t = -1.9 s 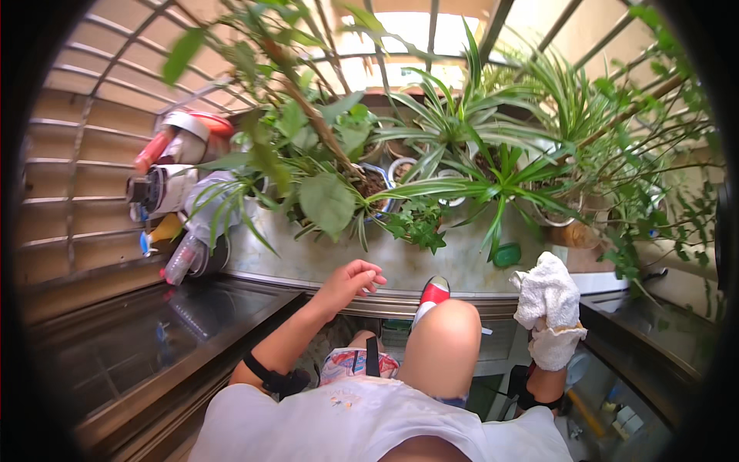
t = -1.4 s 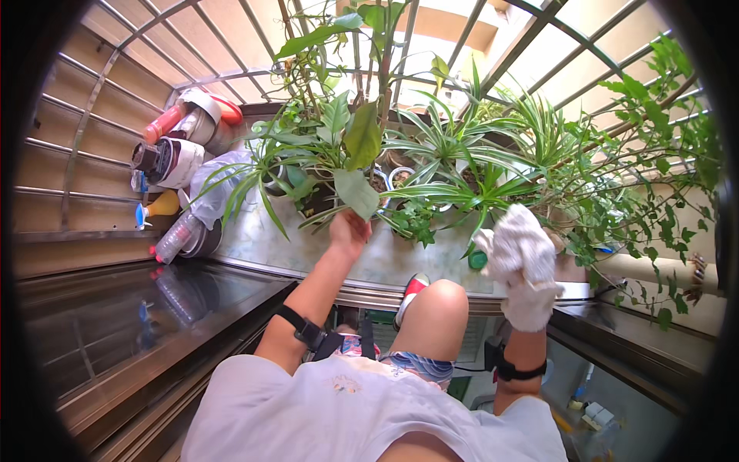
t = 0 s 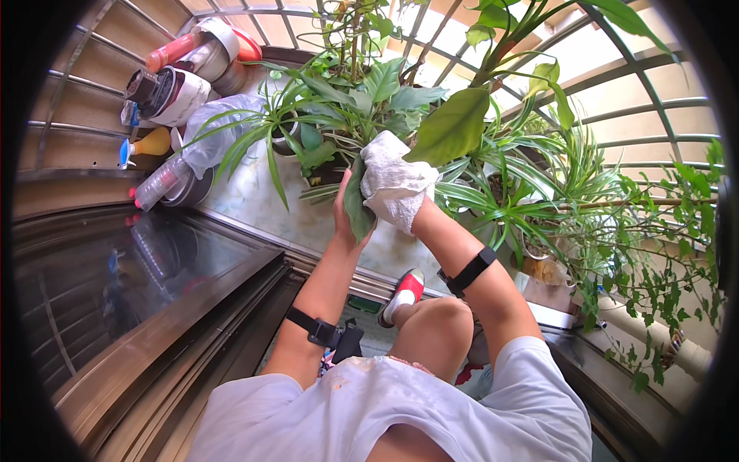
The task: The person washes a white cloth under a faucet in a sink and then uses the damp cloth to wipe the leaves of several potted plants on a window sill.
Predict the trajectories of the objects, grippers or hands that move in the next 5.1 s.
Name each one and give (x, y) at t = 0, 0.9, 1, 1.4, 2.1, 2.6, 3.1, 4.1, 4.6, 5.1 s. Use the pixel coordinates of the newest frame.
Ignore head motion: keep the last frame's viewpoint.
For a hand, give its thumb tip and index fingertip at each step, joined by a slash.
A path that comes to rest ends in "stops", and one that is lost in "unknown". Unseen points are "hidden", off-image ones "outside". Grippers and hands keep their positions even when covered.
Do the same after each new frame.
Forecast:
white cloth: (395, 181) (386, 191) (382, 196) (374, 216) (468, 250) (431, 255) (400, 192) (397, 188) (387, 210) (435, 235)
left hand: (346, 168)/(370, 154) (319, 156)/(368, 148) (318, 157)/(367, 150) (306, 164)/(347, 148) (309, 168)/(345, 159) (382, 154)/(389, 155) (363, 196)/(375, 168) (347, 168)/(369, 163) (317, 162)/(374, 161) (303, 155)/(353, 146)
right hand: (377, 173)/(382, 162) (363, 192)/(359, 170) (362, 199)/(354, 177) (363, 237)/(346, 213) (448, 233)/(429, 220) (395, 250)/(385, 234) (383, 185)/(379, 164) (377, 179)/(375, 157) (359, 218)/(352, 200) (396, 256)/(379, 228)

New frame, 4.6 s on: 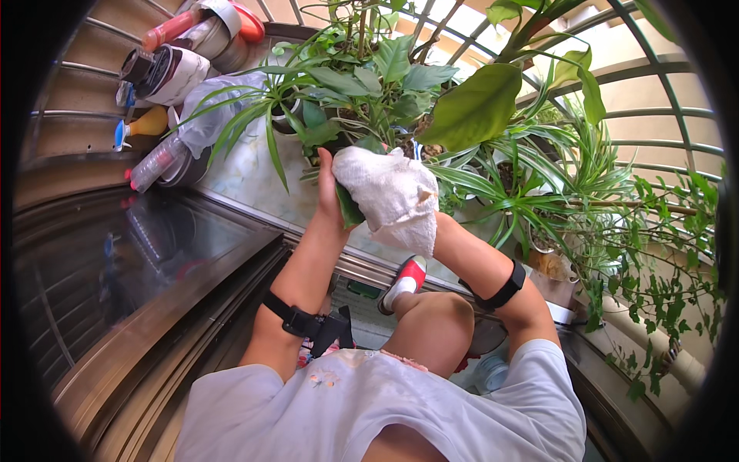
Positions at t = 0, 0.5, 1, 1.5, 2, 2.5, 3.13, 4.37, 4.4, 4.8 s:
white cloth: (393, 194) (443, 225) (382, 184) (381, 195) (374, 249) (456, 181) (432, 167) (364, 141) (361, 141) (356, 146)
left hand: (319, 140)/(380, 141) (304, 133)/(357, 125) (306, 134)/(371, 128) (307, 139)/(360, 126) (311, 133)/(360, 132) (280, 93)/(304, 80) (297, 112)/(306, 93) (295, 69)/(356, 76) (292, 71)/(353, 76) (286, 75)/(349, 74)
right hand: (362, 202)/(355, 183) (400, 245)/(383, 214) (362, 184)/(354, 158) (358, 197)/(350, 168) (353, 267)/(330, 242) (424, 146)/(418, 109) (393, 145)/(393, 113) (336, 139)/(329, 104) (335, 138)/(328, 102) (328, 149)/(329, 105)

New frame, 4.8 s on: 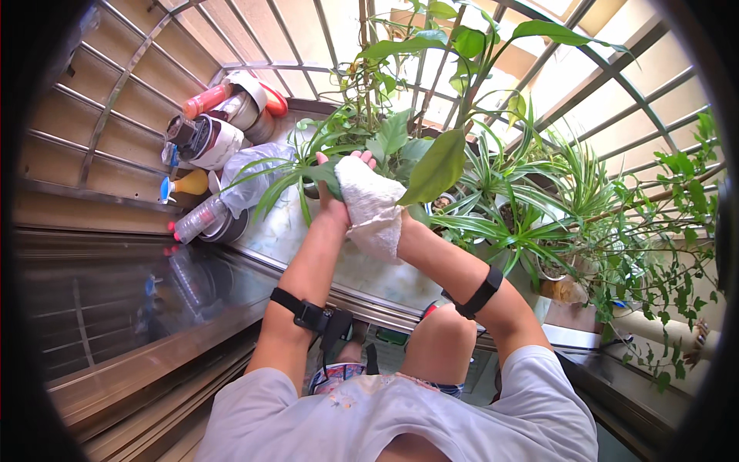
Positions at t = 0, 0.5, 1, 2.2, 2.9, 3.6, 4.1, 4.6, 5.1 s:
white cloth: (372, 206) (355, 204) (345, 253) (524, 271) (466, 142) (450, 149) (461, 144) (467, 197) (601, 232)
left hand: (313, 152)/(362, 148) (304, 139)/(346, 143) (301, 137)/(348, 132) (375, 56)/(399, 82) (336, 33)/(420, 26) (371, 20)/(426, 22) (375, 21)/(437, 22) (375, 13)/(417, 14) (455, 25)/(494, 59)
right hand: (350, 209)/(349, 174) (324, 204)/(316, 165) (329, 226)/(321, 214) (477, 256)/(504, 236) (429, 103)/(438, 46) (396, 124)/(401, 61) (413, 134)/(416, 72) (457, 188)/(446, 139) (616, 207)/(610, 179)

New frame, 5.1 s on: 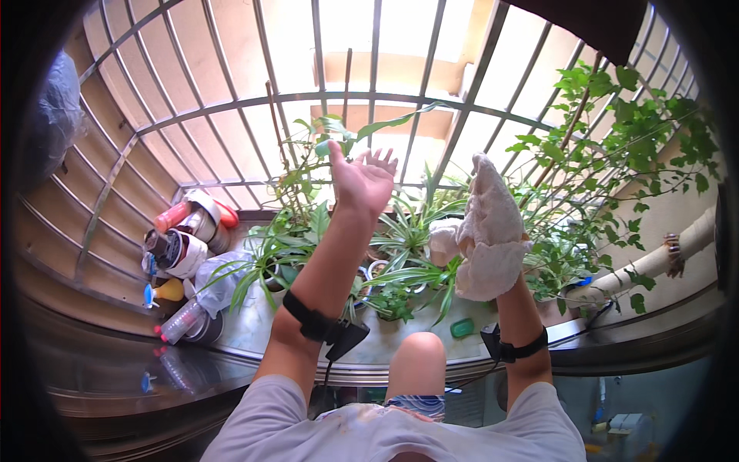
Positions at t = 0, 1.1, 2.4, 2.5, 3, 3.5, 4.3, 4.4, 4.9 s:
white cloth: (487, 231) (533, 218) (395, 204) (396, 210) (403, 226) (426, 224) (407, 212) (422, 196) (446, 174)
left hand: (329, 140)/(367, 148) (371, 178)/(379, 164) (307, 157)/(383, 149) (312, 160)/(384, 153) (295, 156)/(368, 152) (358, 178)/(380, 176) (374, 202)/(380, 184) (367, 196)/(371, 184) (344, 131)/(347, 132)
right hand: (489, 207)/(479, 191) (570, 183)/(534, 149) (369, 202)/(361, 177) (370, 201)/(363, 177) (379, 216)/(372, 193) (419, 194)/(407, 174) (382, 177)/(384, 166) (396, 148)/(402, 130) (429, 131)/(430, 134)

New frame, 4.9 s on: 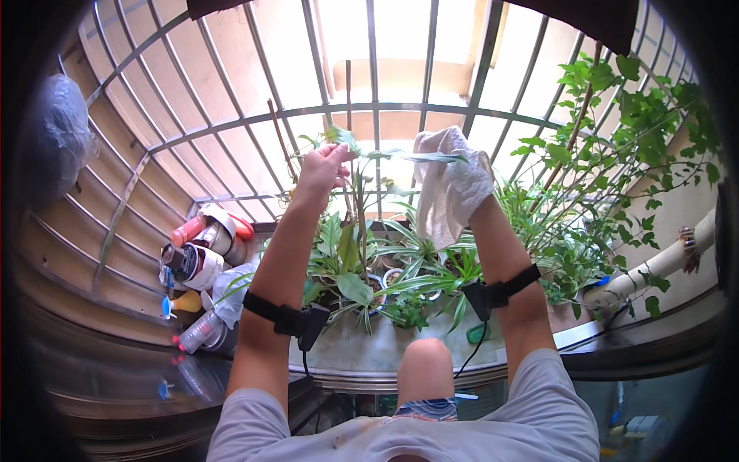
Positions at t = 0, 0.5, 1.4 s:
white cloth: (450, 182) (419, 181) (452, 164)
left hand: (347, 145)/(351, 145) (372, 157)/(373, 154) (323, 170)/(321, 161)
right hand: (430, 140)/(432, 143) (393, 167)/(390, 158) (439, 137)/(443, 129)

